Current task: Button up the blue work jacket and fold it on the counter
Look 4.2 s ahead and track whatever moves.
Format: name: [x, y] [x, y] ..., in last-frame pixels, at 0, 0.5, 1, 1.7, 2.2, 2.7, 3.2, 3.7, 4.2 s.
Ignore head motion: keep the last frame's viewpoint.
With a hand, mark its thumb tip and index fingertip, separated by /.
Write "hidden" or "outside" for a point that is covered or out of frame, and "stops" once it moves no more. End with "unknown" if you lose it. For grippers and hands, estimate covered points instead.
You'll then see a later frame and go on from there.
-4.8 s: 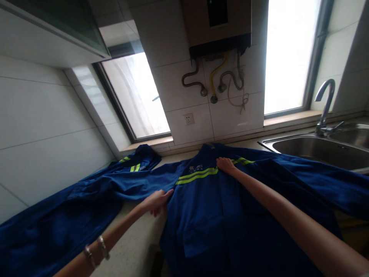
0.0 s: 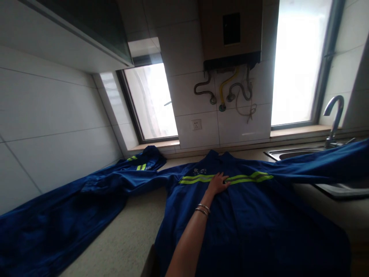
left hand: [230, 183]/[228, 176] [226, 178]/[225, 172] [234, 190]/[232, 180] [243, 202]/[240, 190] [192, 179]/[189, 173] [203, 180]/[202, 173] [199, 175]/[193, 173] [195, 178]/[195, 172] [189, 173]/[185, 172]

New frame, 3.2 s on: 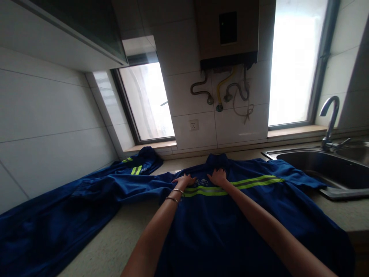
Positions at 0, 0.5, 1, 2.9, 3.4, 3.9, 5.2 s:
blue work jacket with yellow stripes: [235, 214] [234, 214] [234, 214] [232, 216] [232, 217] [233, 212] [229, 210]
left hand: [196, 177]/[189, 174] [191, 180]/[192, 174] [185, 175]/[181, 174] unknown
right hand: [207, 174]/[216, 170] [215, 162]/[221, 158] [221, 164]/[221, 164] [192, 177]/[194, 173] [221, 164]/[216, 162] [265, 160]/[265, 161] [216, 161]/[216, 162]

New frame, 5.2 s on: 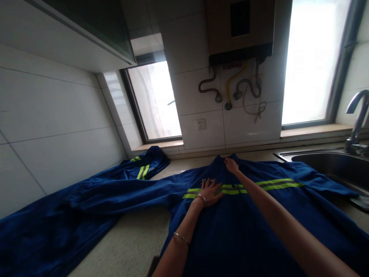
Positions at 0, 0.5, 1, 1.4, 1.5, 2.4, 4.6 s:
blue work jacket with yellow stripes: [242, 215] [245, 219] [246, 219] [245, 222] [245, 220] [237, 205] [244, 209]
left hand: [224, 194]/[222, 183] [226, 198]/[224, 186] [192, 188]/[189, 182] [193, 188]/[192, 182] [206, 190]/[204, 182] [213, 179]/[211, 172] [239, 195]/[239, 188]
right hand: [226, 162]/[226, 163] [228, 178]/[228, 173] unknown

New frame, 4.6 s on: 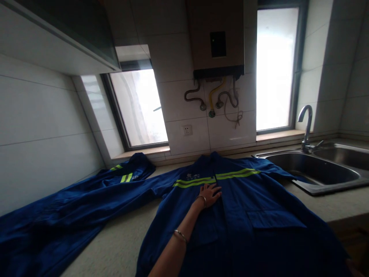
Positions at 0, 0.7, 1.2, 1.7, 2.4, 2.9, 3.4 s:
blue work jacket with yellow stripes: [226, 206] [225, 211] [225, 211] [226, 213] stops
left hand: [221, 193]/[222, 188] [211, 183]/[213, 187] [207, 183]/[209, 189] [209, 184]/[210, 190] [209, 185]/[211, 191] [224, 190]/[223, 193] [260, 235]/[250, 221]

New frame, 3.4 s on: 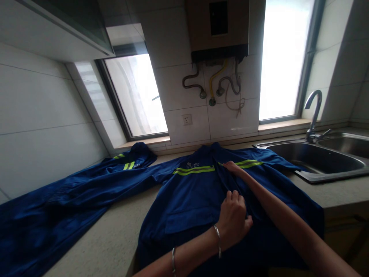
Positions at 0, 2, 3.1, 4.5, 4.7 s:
right hand: [222, 165]/[227, 170] [224, 166]/[218, 165] [217, 165]/[215, 158] stops

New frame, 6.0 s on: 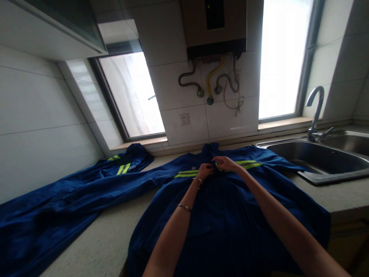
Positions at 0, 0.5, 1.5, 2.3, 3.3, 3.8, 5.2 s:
right hand: [219, 167]/[212, 161] [221, 167]/[214, 164] [220, 171]/[215, 168] stops

